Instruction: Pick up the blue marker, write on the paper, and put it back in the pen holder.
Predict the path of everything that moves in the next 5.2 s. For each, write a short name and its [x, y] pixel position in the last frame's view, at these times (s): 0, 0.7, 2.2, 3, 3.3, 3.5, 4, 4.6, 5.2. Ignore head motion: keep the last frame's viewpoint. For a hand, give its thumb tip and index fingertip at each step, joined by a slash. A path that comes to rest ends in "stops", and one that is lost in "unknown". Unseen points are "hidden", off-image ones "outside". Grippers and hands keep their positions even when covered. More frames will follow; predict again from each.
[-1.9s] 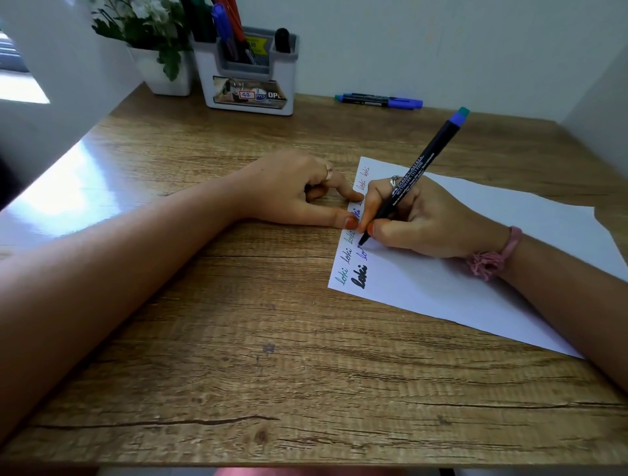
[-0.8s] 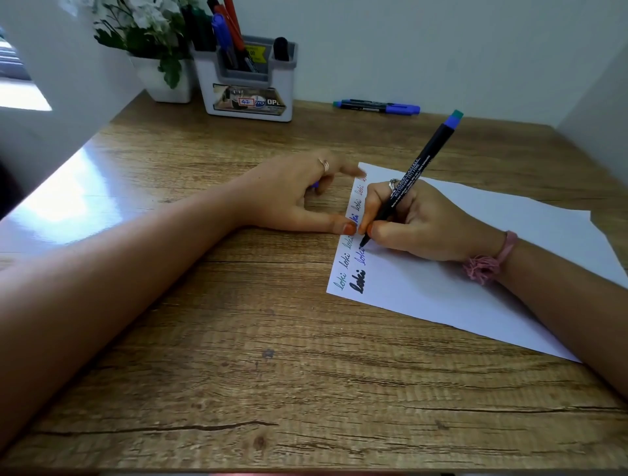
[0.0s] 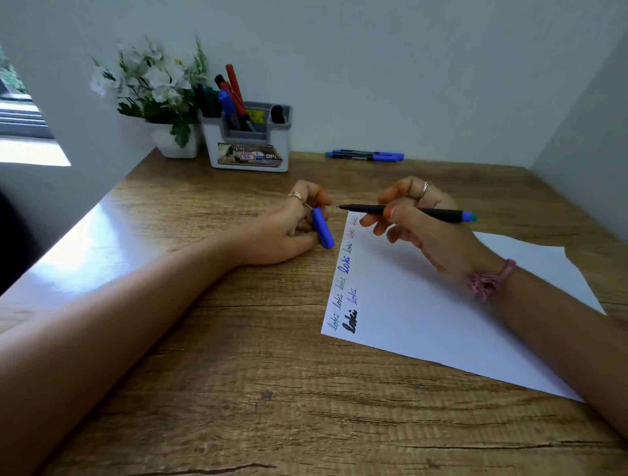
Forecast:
black marker with blue end: [408, 212] [400, 220] [366, 214] [272, 102] [257, 75] [262, 63] [268, 88] [279, 96] [277, 108]
left hand: [318, 235]/[329, 205] [332, 226]/[325, 192] [336, 218]/[337, 200] [253, 82]/[248, 67] [252, 48]/[247, 33] [257, 31]/[250, 17] [267, 73]/[258, 50] [278, 78]/[267, 71] [263, 76]/[263, 76]
right hand: [386, 211]/[380, 203] [373, 216]/[368, 205] [374, 216]/[371, 210] [362, 218]/[359, 208] stops

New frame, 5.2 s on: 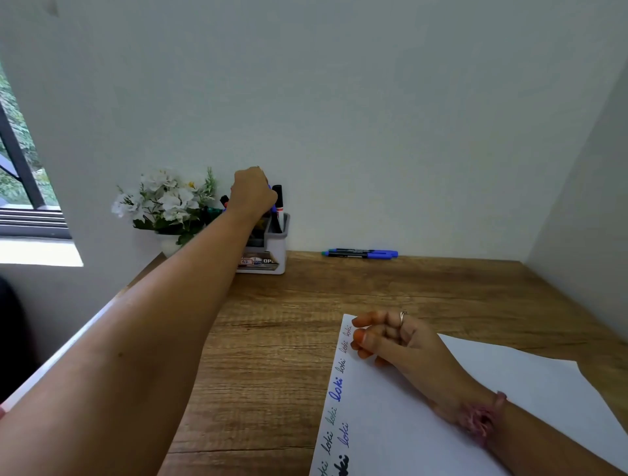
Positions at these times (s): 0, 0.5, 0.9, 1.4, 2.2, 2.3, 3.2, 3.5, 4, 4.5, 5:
black marker with blue end: [359, 255] [359, 255] [359, 255] [359, 255] [365, 263] [366, 268] [382, 304] [416, 296] [422, 288] [436, 278] [391, 341]
left hand: [264, 192]/[263, 193] [275, 196]/[261, 186] [301, 172]/[300, 146] [340, 259]/[338, 249] [340, 260]/[335, 249] [339, 260]/[338, 252] [380, 268]/[379, 261] [408, 306]/[411, 329] [407, 302]/[414, 326] [407, 293]/[402, 312] [341, 366]/[343, 339]
right hand: [356, 336]/[352, 323] [356, 336]/[351, 323] [354, 336]/[351, 326] [356, 338]/[352, 328] [356, 337]/[352, 331] [356, 337]/[352, 331] [377, 306]/[366, 309] [403, 288]/[395, 306] [410, 286]/[382, 285] [415, 280]/[390, 281] [358, 342]/[370, 343]

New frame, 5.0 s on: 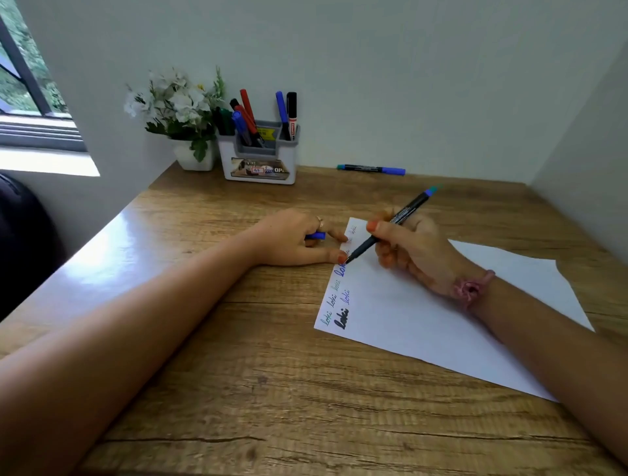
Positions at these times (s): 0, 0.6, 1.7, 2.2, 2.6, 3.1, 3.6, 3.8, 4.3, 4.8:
black marker with blue end: [392, 225] [392, 225] [389, 231] [390, 229] [390, 226] [392, 224] [392, 224] [418, 205] [409, 218] [385, 224]
left hand: [346, 250]/[349, 235] [347, 255]/[350, 237] [343, 247]/[348, 237] [342, 247]/[349, 237] [342, 248]/[349, 237] [342, 248]/[350, 237] [342, 248]/[348, 238] [346, 247]/[353, 232] [330, 228]/[342, 203] [335, 237]/[344, 216]
right hand: [363, 227]/[373, 229] [355, 259]/[353, 257] [354, 270]/[352, 270] [358, 263]/[354, 266] [357, 262]/[354, 265] [358, 262]/[356, 264] [358, 259]/[355, 259] [372, 228]/[370, 226] [381, 215]/[381, 222] [366, 234]/[362, 218]

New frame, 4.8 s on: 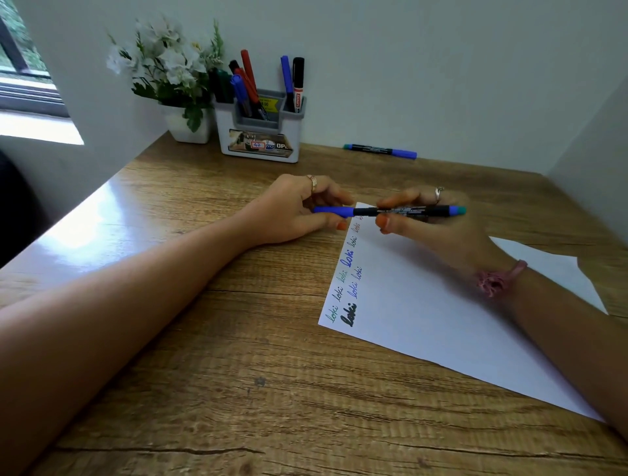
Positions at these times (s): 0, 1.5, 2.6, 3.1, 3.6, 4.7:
black marker with blue end: [400, 211] [376, 197] [280, 53] [287, 78] hidden [288, 84]
left hand: [343, 222]/[355, 200] [346, 199]/[347, 175] [275, 25]/[269, 5] [275, 60]/[282, 74] [313, 41]/outside [365, 157]/[361, 136]
right hand: [380, 220]/[376, 202] [388, 203]/[384, 204] [377, 235]/[368, 221] [379, 234]/[367, 220] [375, 237]/[366, 221] [379, 233]/[367, 220]

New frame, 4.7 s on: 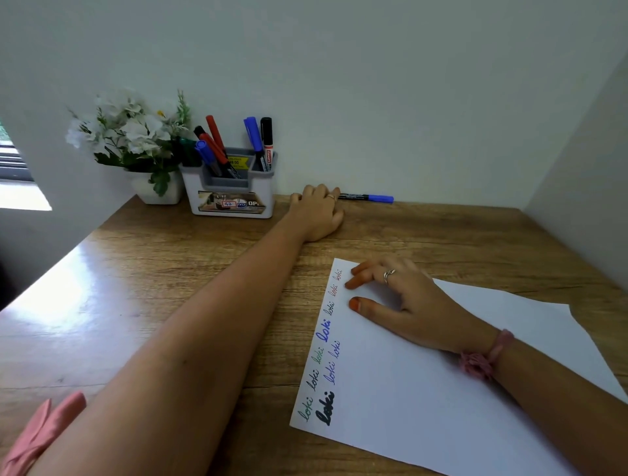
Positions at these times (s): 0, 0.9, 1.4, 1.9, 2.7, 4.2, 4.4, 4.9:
black marker with blue end: [361, 197] [364, 209] [340, 197] [347, 255] [429, 236] [390, 275] [378, 279] [374, 284]
left hand: [341, 207]/[335, 185] [336, 201]/[338, 190] [322, 172]/[315, 159] [329, 203]/[333, 200] [397, 234]/[397, 263] [334, 306]/[342, 281] [334, 304]/[341, 283] [329, 292]/[338, 280]
right hand: [356, 300]/[344, 282] [356, 300]/[343, 282] [352, 301]/[344, 283] [376, 252]/[364, 260] [400, 222]/[384, 228] [356, 297]/[345, 298] [349, 302]/[341, 309] [350, 312]/[342, 319]

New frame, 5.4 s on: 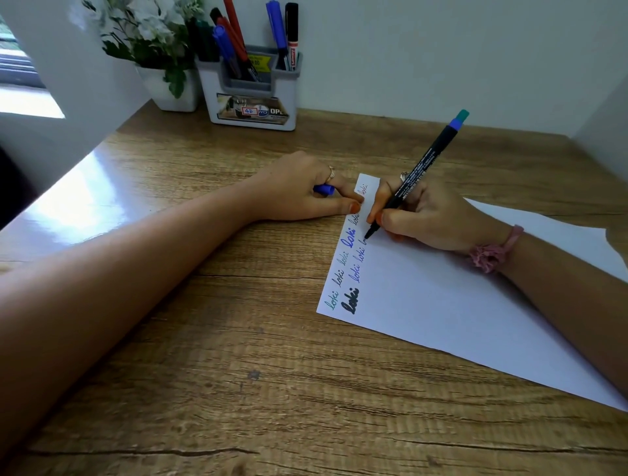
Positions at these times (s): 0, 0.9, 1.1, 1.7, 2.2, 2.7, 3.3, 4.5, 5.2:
black marker with blue end: [416, 175] [418, 171] [420, 170] [420, 168] [462, 148] [431, 165] [410, 158] [377, 177] [301, 82]
left hand: [358, 203]/[366, 191] [357, 203]/[363, 192] [356, 201]/[365, 190] [355, 199]/[361, 190] [357, 192]/[356, 160] [343, 163]/[339, 154] [344, 168]/[342, 157] [346, 180]/[351, 159] [269, 67]/[250, 53]
right hand: [380, 216]/[370, 219] [380, 211]/[371, 214] [378, 214]/[371, 215] [378, 210]/[369, 211] [400, 172]/[394, 166] [402, 160]/[400, 170] [393, 166]/[397, 148] [373, 179]/[387, 170] [393, 190]/[381, 185]

